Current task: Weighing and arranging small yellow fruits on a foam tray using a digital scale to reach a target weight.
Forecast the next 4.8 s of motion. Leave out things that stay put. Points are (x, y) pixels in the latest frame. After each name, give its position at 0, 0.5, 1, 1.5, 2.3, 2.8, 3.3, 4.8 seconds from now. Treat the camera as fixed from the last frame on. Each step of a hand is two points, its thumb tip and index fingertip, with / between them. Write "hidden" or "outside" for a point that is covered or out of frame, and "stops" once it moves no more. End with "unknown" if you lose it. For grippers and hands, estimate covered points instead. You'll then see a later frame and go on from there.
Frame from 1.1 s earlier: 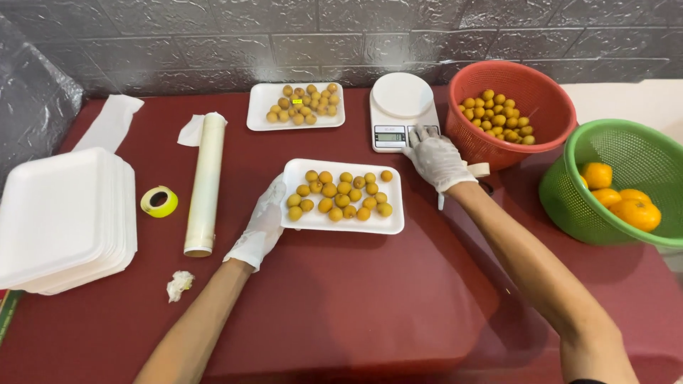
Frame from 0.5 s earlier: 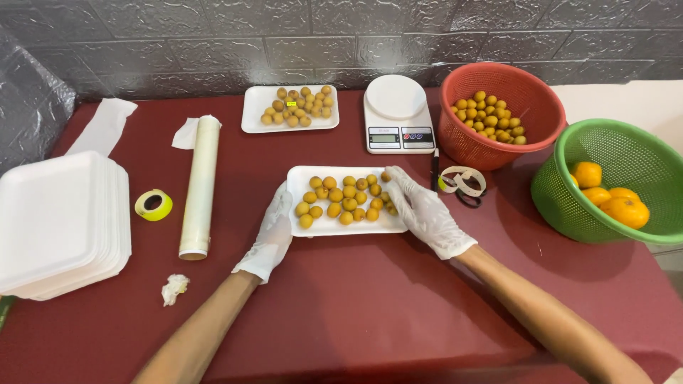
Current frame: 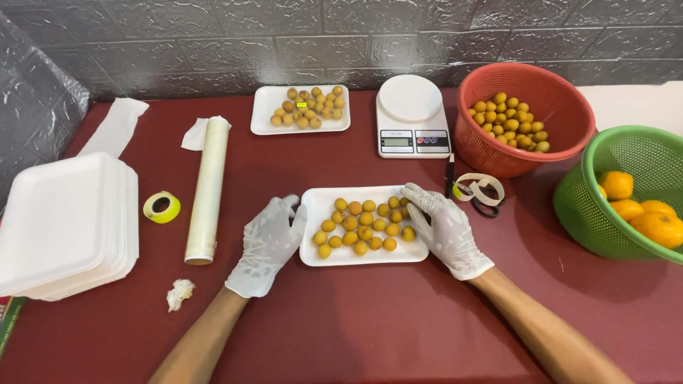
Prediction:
white foam tray of small yellow fruits: (364, 225) (362, 227) (360, 227) (361, 227) (360, 227) (363, 227) (362, 229) (406, 231)
left hand: (308, 212)/(299, 207) (337, 254)/(339, 202) (340, 250)/(338, 201) (347, 241)/(342, 200) (352, 246)/(348, 200) (318, 215)/(313, 179) (305, 207)/(309, 186) (353, 260)/(362, 232)
right hand: (410, 209)/(400, 191) (386, 245)/(382, 201) (362, 259)/(349, 199) (362, 255)/(351, 204) (361, 261)/(351, 199) (404, 206)/(403, 175) (423, 248)/(427, 222) (440, 229)/(438, 226)

